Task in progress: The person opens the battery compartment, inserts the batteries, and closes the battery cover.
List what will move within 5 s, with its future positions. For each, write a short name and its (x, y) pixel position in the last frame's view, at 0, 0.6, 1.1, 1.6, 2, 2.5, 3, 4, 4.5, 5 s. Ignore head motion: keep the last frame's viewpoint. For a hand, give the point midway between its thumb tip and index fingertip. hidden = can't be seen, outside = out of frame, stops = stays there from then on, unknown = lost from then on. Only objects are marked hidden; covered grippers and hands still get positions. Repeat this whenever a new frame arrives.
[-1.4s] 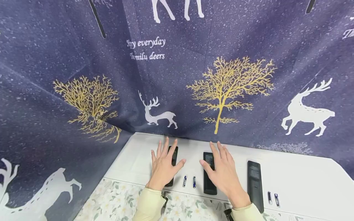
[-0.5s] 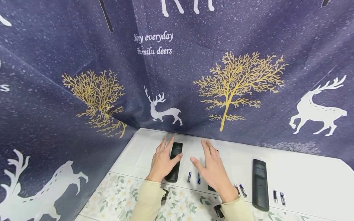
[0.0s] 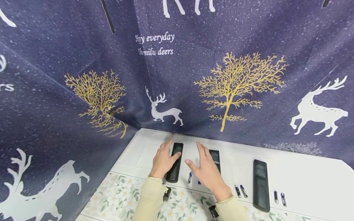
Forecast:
black remote control: (175, 163) (175, 163) (176, 163) (177, 162) (177, 161) (180, 159) (179, 157) stops
black battery cover: (174, 172) (174, 172) (175, 172) (175, 171) (176, 171) (179, 170) (179, 167) stops
right hand: (192, 150) (190, 153) (189, 154) (187, 155) (186, 156) (181, 161) stops

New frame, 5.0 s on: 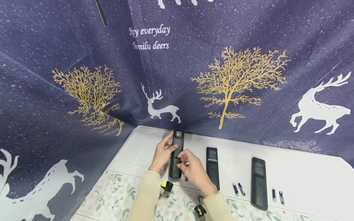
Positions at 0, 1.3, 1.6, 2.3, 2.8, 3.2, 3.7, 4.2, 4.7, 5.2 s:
black battery cover: (176, 165) (185, 157) (189, 154) (191, 158) (192, 160) stops
right hand: (177, 162) (187, 153) (191, 150) (193, 154) (192, 156) (192, 157) (192, 158) (192, 159) (192, 158) (189, 163)

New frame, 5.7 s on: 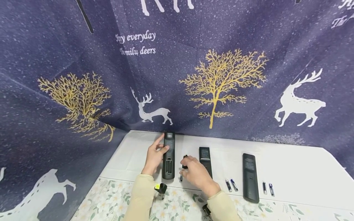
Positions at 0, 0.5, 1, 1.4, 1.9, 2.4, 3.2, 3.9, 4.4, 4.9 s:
blue and silver battery: (181, 177) (181, 175) (182, 175) (182, 175) (181, 176) (180, 177) (180, 173) (178, 162) (178, 158) (176, 160)
right hand: (180, 169) (180, 174) (180, 177) (181, 177) (181, 178) (180, 178) (177, 176) (175, 164) (173, 159) (170, 160)

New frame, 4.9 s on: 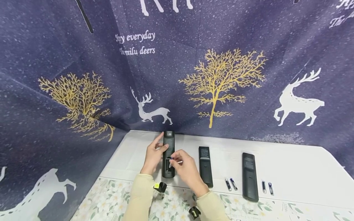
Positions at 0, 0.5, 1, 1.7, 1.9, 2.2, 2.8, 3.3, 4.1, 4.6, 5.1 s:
blue and silver battery: (175, 160) (174, 161) (171, 161) (169, 163) (169, 163) (169, 163) (172, 164) stops
right hand: (170, 160) (169, 160) (168, 162) (168, 160) (168, 159) (174, 149) stops

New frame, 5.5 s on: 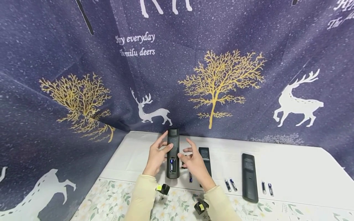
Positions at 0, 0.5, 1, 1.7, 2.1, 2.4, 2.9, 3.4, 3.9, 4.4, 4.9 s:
black battery cover: (184, 164) (184, 164) (184, 164) (185, 162) (184, 161) (184, 161) (183, 161) (184, 158) (186, 156) (186, 155) (187, 159)
right hand: (182, 146) (184, 149) (184, 159) (183, 162) (183, 161) (183, 160) (183, 158) (185, 155) (187, 153) (187, 153) (187, 156)

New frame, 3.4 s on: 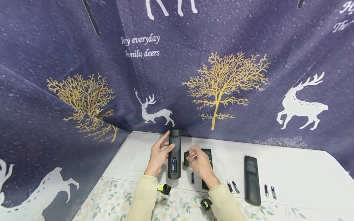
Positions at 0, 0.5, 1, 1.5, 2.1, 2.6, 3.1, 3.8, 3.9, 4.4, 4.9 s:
right hand: (187, 156) (189, 154) (190, 153) (190, 157) (188, 160) (188, 160) (188, 163) (191, 173) (191, 176) (190, 180) (189, 179)

